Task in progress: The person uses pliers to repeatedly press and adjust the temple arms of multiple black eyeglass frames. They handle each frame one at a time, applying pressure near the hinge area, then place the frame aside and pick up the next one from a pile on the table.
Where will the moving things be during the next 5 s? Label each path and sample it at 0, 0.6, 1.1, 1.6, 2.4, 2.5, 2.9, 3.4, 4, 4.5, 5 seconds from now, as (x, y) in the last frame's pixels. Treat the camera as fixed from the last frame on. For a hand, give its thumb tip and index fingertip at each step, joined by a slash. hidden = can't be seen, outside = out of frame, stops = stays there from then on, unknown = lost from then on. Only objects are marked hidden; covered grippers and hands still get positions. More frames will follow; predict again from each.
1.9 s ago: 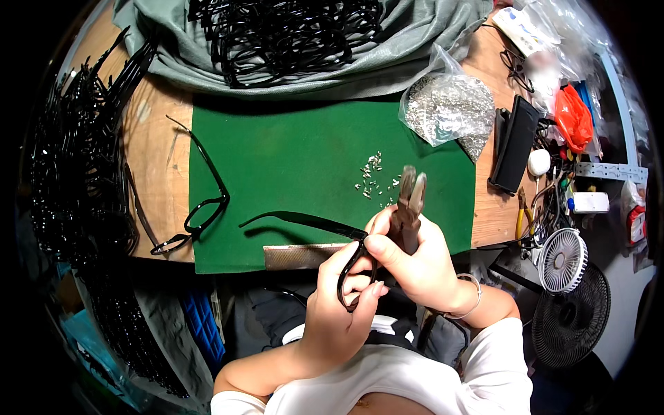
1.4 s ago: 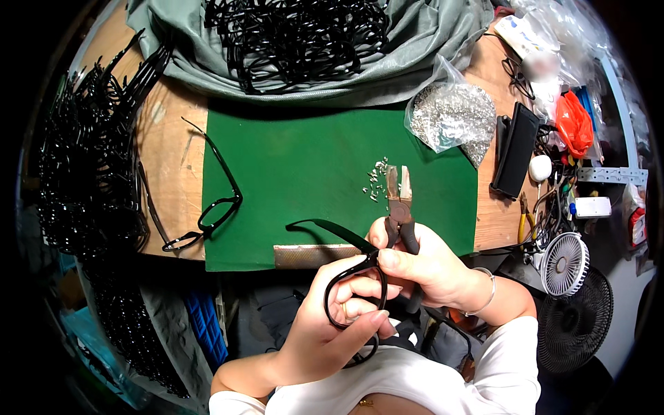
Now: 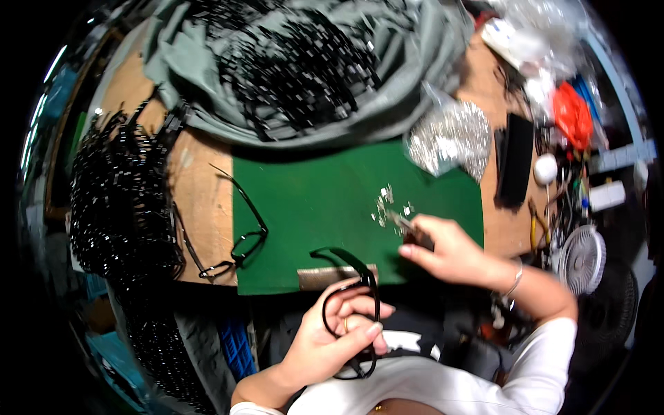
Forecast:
metal pliers with dark handles: (413, 231) (406, 241) (409, 248) (412, 216) (441, 258) (444, 255) (429, 219) (410, 212) (437, 256) (424, 245) (413, 306)
black eyeglass frame: (365, 324) (240, 249) (244, 257) stops
black eyeglass frame: hidden hidden (265, 86) (328, 214) (360, 220) (361, 222) (367, 193) (327, 225) (358, 218) (372, 214) (360, 226)
left hand: (370, 331)/(365, 281) (263, 251)/(246, 234) (290, 105)/(282, 103) (334, 291)/(289, 237) (409, 286)/(352, 229) (409, 284)/(352, 233) (405, 261)/(349, 197) (382, 315)/(290, 232) (403, 283)/(343, 228) (408, 295)/(349, 223) (386, 313)/(334, 231)
right hand: (405, 252)/(413, 242) (400, 257)/(404, 246) (417, 259)/(411, 243) (418, 233)/(419, 220) (410, 275)/(418, 268) (411, 275)/(417, 266) (408, 247)/(407, 248) (417, 224)/(414, 209) (405, 273)/(411, 264) (405, 277)/(402, 283) (410, 329)/(414, 317)

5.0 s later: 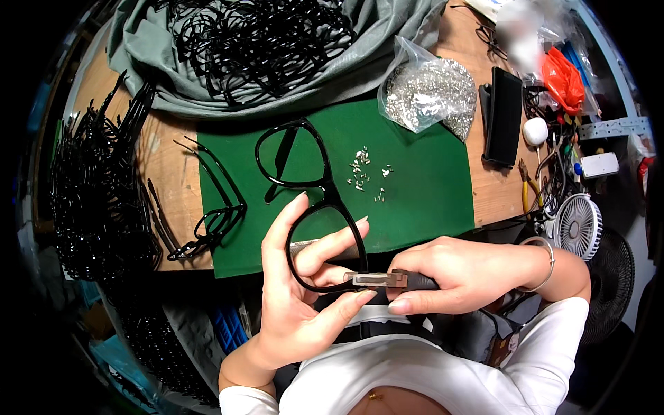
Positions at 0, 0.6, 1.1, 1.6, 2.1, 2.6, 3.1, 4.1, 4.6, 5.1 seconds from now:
metal pliers with dark handles: (397, 279) (403, 238) (380, 195) (383, 203) (390, 198) (398, 207) (378, 208) (388, 276) (392, 249) (388, 220)
black eyeglass frame: (326, 190) (331, 183) (344, 273) (348, 280) (363, 279) (366, 278) (362, 308) (354, 325) (353, 325) (232, 232)
left hand: (365, 290)/(296, 198) (369, 273)/(305, 188) (361, 330)/(319, 258) (357, 293)/(342, 256) (378, 291)/(358, 242) (382, 297)/(355, 246) (365, 317)/(351, 253) (352, 332)/(355, 284) (353, 326)/(353, 274) (247, 242)/(244, 216)
right hand: (394, 308)/(399, 291) (400, 270)/(393, 225) (392, 209)/(391, 193) (384, 218)/(380, 208) (365, 238)/(368, 239) (368, 238)/(367, 235) (358, 243)/(354, 247) (385, 300)/(402, 284) (392, 281)/(404, 268) (380, 243)/(384, 231)

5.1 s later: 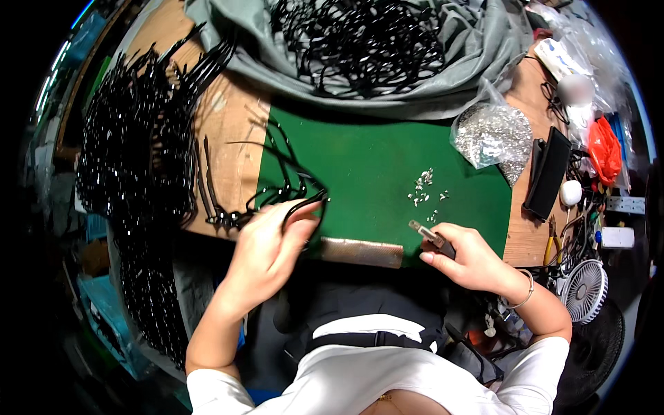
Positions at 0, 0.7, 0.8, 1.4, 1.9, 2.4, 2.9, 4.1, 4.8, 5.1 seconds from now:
metal pliers with dark handles: (436, 240) (406, 263) (388, 261) (423, 256) (421, 223) (415, 223) (492, 228) (436, 291) (435, 216) (429, 207)
black eyeglass frame: (290, 213) (269, 219) stops
black eyeglass frame: hidden (379, 47) (406, 40) (401, 205) (368, 240) (393, 217) (431, 187) (426, 203) (395, 271) (386, 300)
left hand: (307, 226)/(308, 201) (388, 65)/(376, 59) (414, 42)/(392, 40) (392, 300)/(328, 180) (390, 326)/(346, 231) (409, 303)/(364, 212) (445, 264)/(416, 197) (420, 295)/(391, 199) (396, 332)/(377, 251) (386, 299)/(390, 301)
right hand: (424, 259)/(429, 249) (405, 276)/(405, 258) (401, 265)/(399, 250) (441, 262)/(435, 227) (432, 234)/(432, 221) (433, 230)/(432, 221) (456, 253)/(454, 251) (435, 312)/(437, 298) (440, 233)/(443, 218) (433, 226)/(439, 215)

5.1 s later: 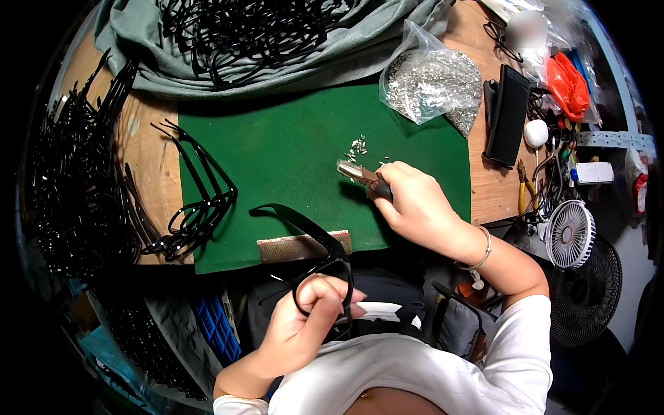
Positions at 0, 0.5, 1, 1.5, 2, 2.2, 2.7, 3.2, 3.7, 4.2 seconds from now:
metal pliers with dark handles: (371, 181) (403, 206) (393, 200) (400, 282) (386, 277) (402, 265) (394, 212) (399, 213) (392, 226) (375, 183)
black eyeglass frame: (337, 301) (348, 277) (357, 291) (345, 324) (354, 328) (356, 326) (232, 244) (189, 215) (202, 245) (202, 245)
black eyeglass frame: hidden hidden hidden hidden hidden hidden hidden hidden outside (317, 201)
left hand: (336, 300)/(341, 300) (361, 286)/(340, 239) (374, 305)/(360, 249) (347, 331)/(351, 281) (352, 331)/(355, 282) (357, 328)/(361, 275) (277, 233)/(269, 199) (208, 217)/(197, 184) outside (344, 315)/(266, 228)
right hand: (381, 200)/(385, 186) (371, 234)/(379, 222) (365, 245)/(368, 247) (390, 310)/(396, 297) (382, 298)/(402, 276) (402, 294)/(421, 289) (386, 235)/(392, 224) (388, 239)/(390, 224) (399, 235)/(394, 211) (385, 199)/(384, 186)

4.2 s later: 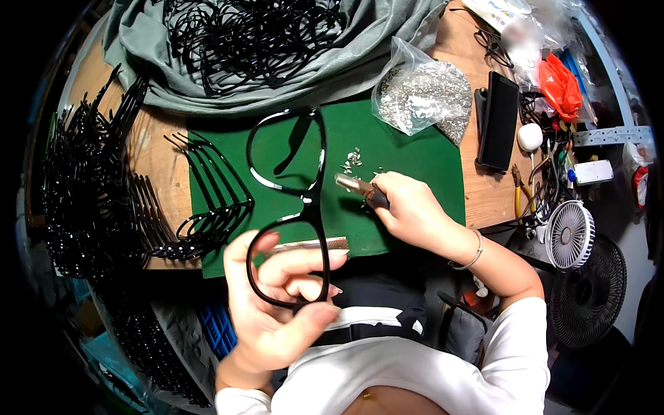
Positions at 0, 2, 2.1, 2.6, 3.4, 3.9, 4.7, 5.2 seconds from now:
metal pliers with dark handles: (369, 192) (388, 285) (386, 284) (410, 242) (395, 237) (400, 173) (434, 229) (409, 228)
black eyeglass frame: (309, 205) (321, 195) (321, 195) (316, 186) (319, 195) (265, 135) (332, 180) (361, 186)
left hand: (335, 306)/(266, 229) (356, 294)/(293, 199) (357, 294)/(294, 198) (363, 292)/(287, 190) (366, 301)/(295, 200) (339, 225)/(252, 144) (383, 262)/(311, 190) (395, 276)/(338, 190)
right hand: (380, 207)/(379, 195) (386, 314)/(388, 294) (385, 314)/(388, 293) (392, 285)/(387, 272) (383, 284)/(373, 274) (386, 202)/(387, 192) (388, 248)/(397, 236) (392, 263)/(380, 256)

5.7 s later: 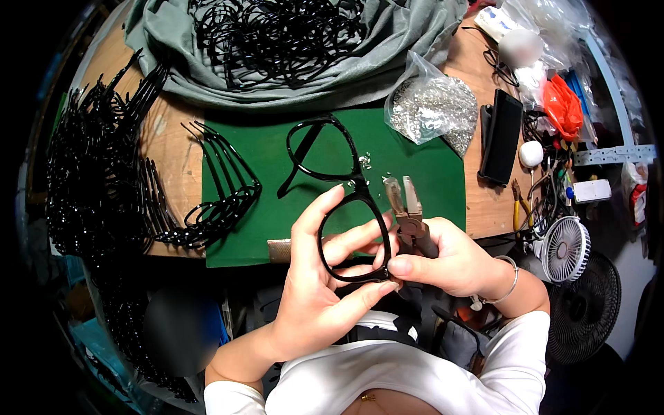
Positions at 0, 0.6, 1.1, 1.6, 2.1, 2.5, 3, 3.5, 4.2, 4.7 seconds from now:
metal pliers with dark handles: (411, 225) (412, 227) (391, 281) (381, 232) (377, 204) (379, 205) (397, 203) (393, 208) (393, 216) (392, 277)
black eyeglass frame: (357, 186) (350, 187) (345, 191) (348, 189) (348, 273) (349, 282) (359, 275) (361, 302) (358, 307) (346, 320)
left hand: (392, 285)/(332, 187) (380, 290)/(319, 192) (369, 287)/(318, 192) (376, 288)/(329, 193) (341, 343)/(327, 251) (355, 296)/(350, 262) (371, 289)/(355, 241) (367, 311)/(354, 251) (364, 317)/(351, 258) (348, 327)/(356, 282)
right hand: (391, 264)/(387, 268) (393, 263)/(385, 263) (386, 301)/(399, 288) (388, 245)/(385, 209) (389, 213)/(385, 199) (386, 216)/(387, 203) (366, 236)/(370, 236) (369, 246)/(371, 242) (365, 257)/(365, 243) (384, 301)/(390, 286)

